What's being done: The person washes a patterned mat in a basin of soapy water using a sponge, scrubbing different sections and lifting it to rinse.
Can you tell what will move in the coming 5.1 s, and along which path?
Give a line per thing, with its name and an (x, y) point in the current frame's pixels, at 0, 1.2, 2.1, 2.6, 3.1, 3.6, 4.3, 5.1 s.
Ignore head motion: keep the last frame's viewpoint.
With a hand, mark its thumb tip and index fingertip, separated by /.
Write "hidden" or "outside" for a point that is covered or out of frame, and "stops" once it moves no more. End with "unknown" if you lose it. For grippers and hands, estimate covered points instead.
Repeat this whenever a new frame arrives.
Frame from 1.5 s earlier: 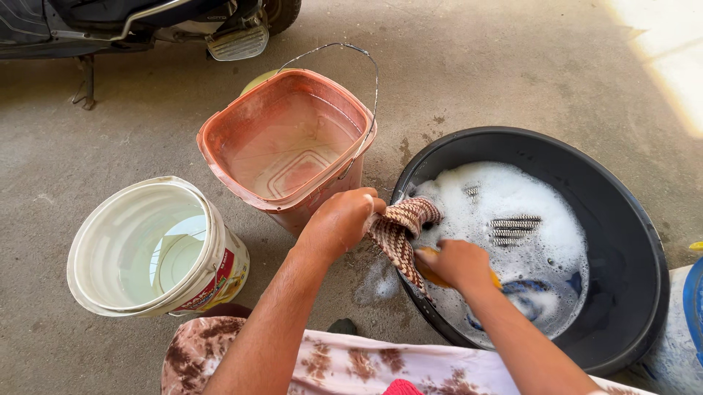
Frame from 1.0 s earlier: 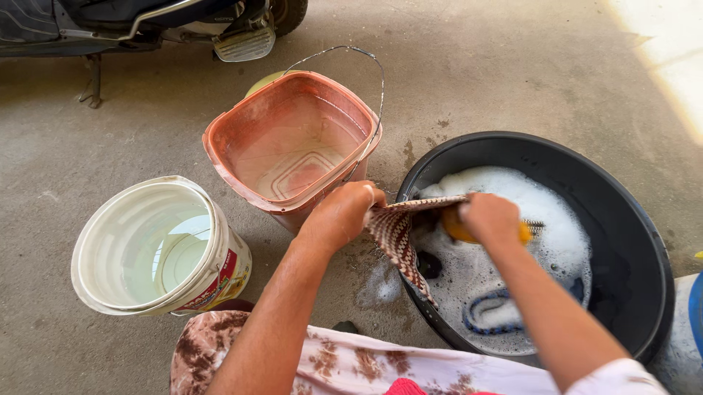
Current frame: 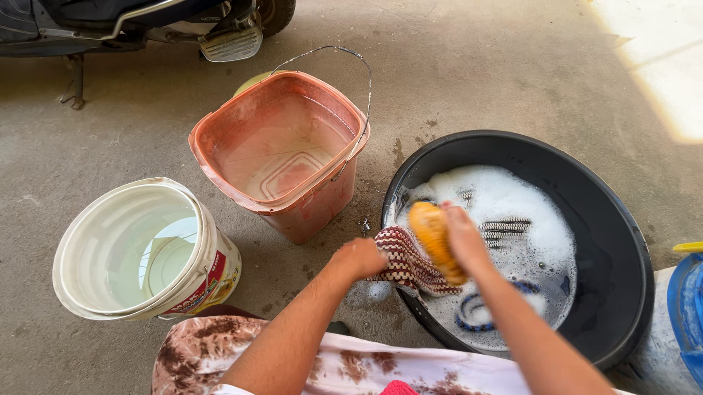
brown and cream patterned mat: (406, 261) (382, 264) (421, 243) (483, 220) (488, 207) (493, 196) (467, 200) (476, 208)
yellow-orange scrubbing sponge: (434, 237) (395, 234) (453, 205) (487, 200) (527, 193) (543, 230) (504, 178) (503, 175)
left hand: (380, 257)/(371, 257) (372, 269)/(368, 253) (430, 190)/(437, 199) (503, 155)/(506, 159) (487, 146)/(508, 155) (474, 139)/(499, 148) (462, 179)/(485, 181) (474, 174)/(511, 181)
right hand: (450, 208)/(442, 214) (387, 246)/(399, 239) (457, 194)/(447, 192) (461, 230)/(456, 217) (526, 196)/(525, 182) (538, 222)/(528, 209) (509, 167)/(530, 167) (503, 180)/(518, 188)

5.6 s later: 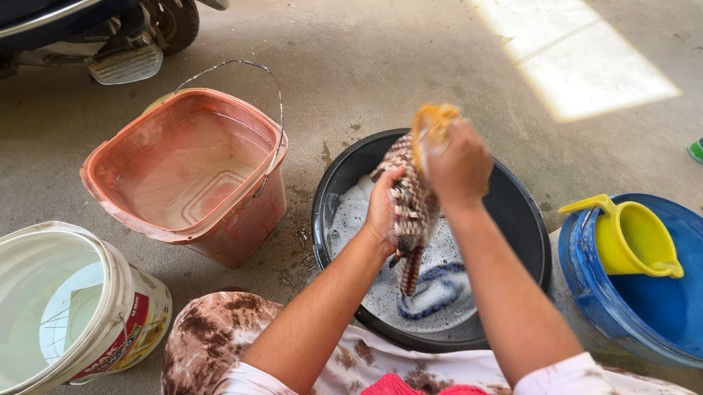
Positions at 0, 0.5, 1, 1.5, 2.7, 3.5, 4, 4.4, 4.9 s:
brown and cream patterned mat: (410, 203) (399, 210) (400, 161) (413, 208) (389, 195) (395, 194) (391, 152) (421, 192) (415, 189)
yellow-orange scrubbing sponge: (433, 129) (418, 164) (407, 192) (438, 126) (407, 181) (412, 135) (407, 165) (421, 103) (411, 113)
left hand: (401, 168)/(434, 170) (393, 171)/(424, 178) (383, 162)/(417, 168) (403, 175)/(435, 178) (382, 165)/(418, 169) (383, 148)/(415, 149) (378, 143)/(410, 140) (401, 142)/(432, 132) (395, 144)/(425, 137)
right hand: (427, 130)/(444, 134) (416, 169)/(430, 173) (399, 201)/(413, 199) (431, 129)/(447, 136) (402, 184)/(421, 187) (406, 140)/(422, 144) (402, 171)/(411, 172) (415, 103)/(435, 109) (407, 114)/(424, 112)

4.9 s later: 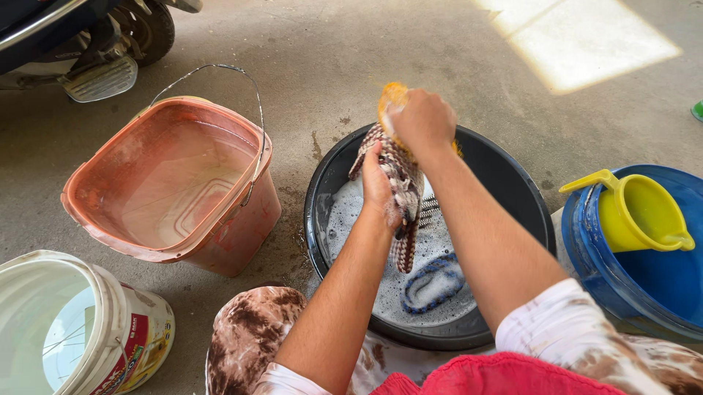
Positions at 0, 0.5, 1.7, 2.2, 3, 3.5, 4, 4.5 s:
brown and cream patterned mat: (403, 184) (373, 152) (382, 146) (422, 196) (380, 185) (410, 217) (395, 225) (395, 222)
yellow-orange scrubbing sponge: (392, 105) (388, 173) (397, 178) (423, 109) (400, 188) (406, 147) (398, 172) (395, 161)
left hand: (378, 139)/(409, 130) (344, 144)/(385, 134) (355, 142)/(407, 141) (395, 152)/(438, 151) (359, 160)/(401, 157) (389, 169)/(421, 168) (370, 170)/(403, 168) (375, 165)/(409, 166)
right hand: (388, 107)/(406, 103) (385, 178)/(395, 178) (392, 184)/(404, 185) (419, 108)/(435, 113) (396, 186)/(408, 191) (404, 144)/(416, 145) (393, 167)/(407, 180) (393, 160)/(406, 160)

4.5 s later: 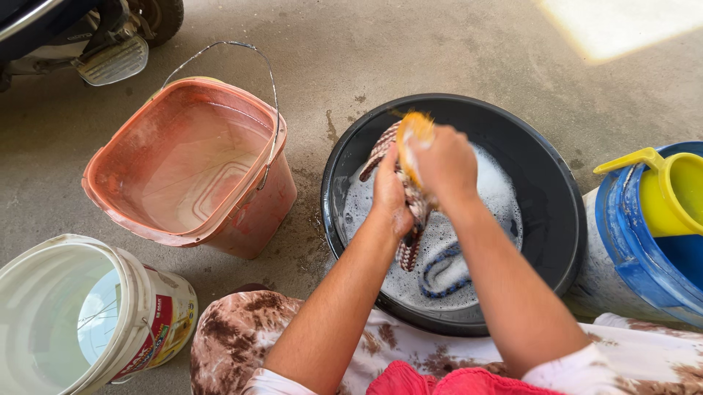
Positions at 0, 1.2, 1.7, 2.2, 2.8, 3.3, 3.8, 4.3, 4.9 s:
brown and cream patterned mat: (413, 203) (417, 194) (422, 165) (426, 187) (409, 233) (403, 168) (403, 238) (399, 178) (415, 201)
yellow-orange scrubbing sponge: (413, 139) (431, 131) (469, 176) (466, 181) (393, 153) (421, 179) (396, 142) (423, 187) (438, 133)
left hand: (393, 145)/(428, 145) (410, 151)/(438, 153) (419, 151)/(435, 154) (389, 134)/(432, 124) (392, 144)/(419, 140) (376, 134)/(416, 119) (401, 151)/(425, 151) (368, 136)/(401, 120) (406, 146)/(421, 134)
right hand: (411, 139)/(424, 139) (432, 128)/(450, 112) (470, 140)/(455, 138) (470, 142)/(454, 148) (404, 156)/(405, 131) (428, 175)/(430, 162) (407, 143)/(414, 126) (422, 183)/(427, 178) (440, 128)/(449, 126)

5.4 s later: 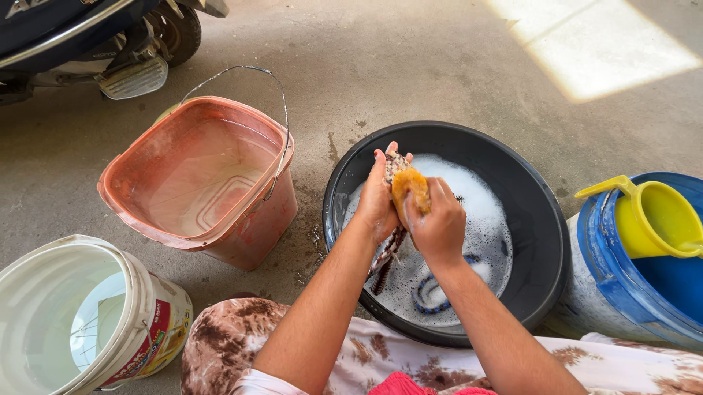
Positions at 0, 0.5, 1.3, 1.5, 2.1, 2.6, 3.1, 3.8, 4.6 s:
brown and cream patterned mat: (394, 187) (410, 224) (403, 251) (402, 235) (401, 245) (403, 190) (400, 248) (409, 194) (412, 203)
yellow-orange scrubbing sponge: (410, 192) (419, 155) (405, 156) (419, 169) (409, 158) (430, 196) (392, 159) (397, 261) (462, 216)
left hand: (373, 152)/(395, 143) (394, 163)/(429, 166) (399, 165)/(428, 166) (385, 157)/(422, 153) (391, 160)/(426, 159) (367, 147)/(405, 133) (393, 164)/(420, 164) (365, 138)/(411, 127) (380, 148)/(357, 139)
right hand: (411, 191)/(422, 183) (422, 149)/(435, 145) (412, 152)/(428, 134) (425, 167)/(440, 152) (416, 151)/(426, 137) (427, 191)/(432, 192) (396, 157)/(410, 136) (399, 257)/(408, 244) (458, 173)/(449, 174)

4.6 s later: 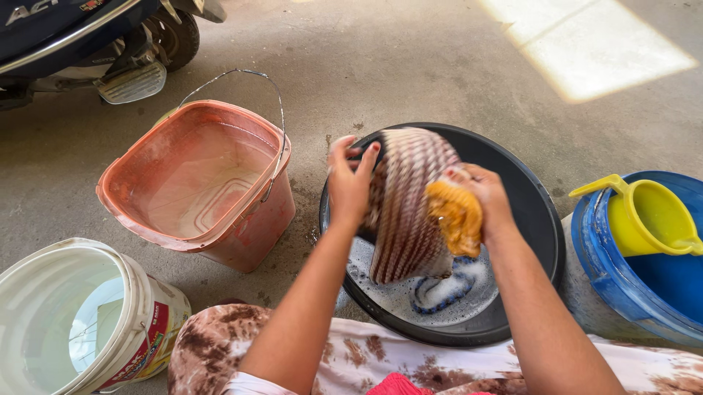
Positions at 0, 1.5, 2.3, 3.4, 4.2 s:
brown and cream patterned mat: (406, 203) (419, 207) (419, 175) (452, 218) (447, 217)
yellow-orange scrubbing sponge: (456, 215) (481, 243) (452, 263) (497, 222) (539, 232)
left hand: (374, 148)/(351, 140) (414, 166)/(410, 164) (403, 140)/(400, 127) (446, 228)/(442, 208) (460, 192)/(457, 193)
right hand: (451, 172)/(443, 174) (482, 212)/(473, 190) (443, 230)/(457, 210) (495, 162)/(477, 162) (509, 181)/(496, 184)

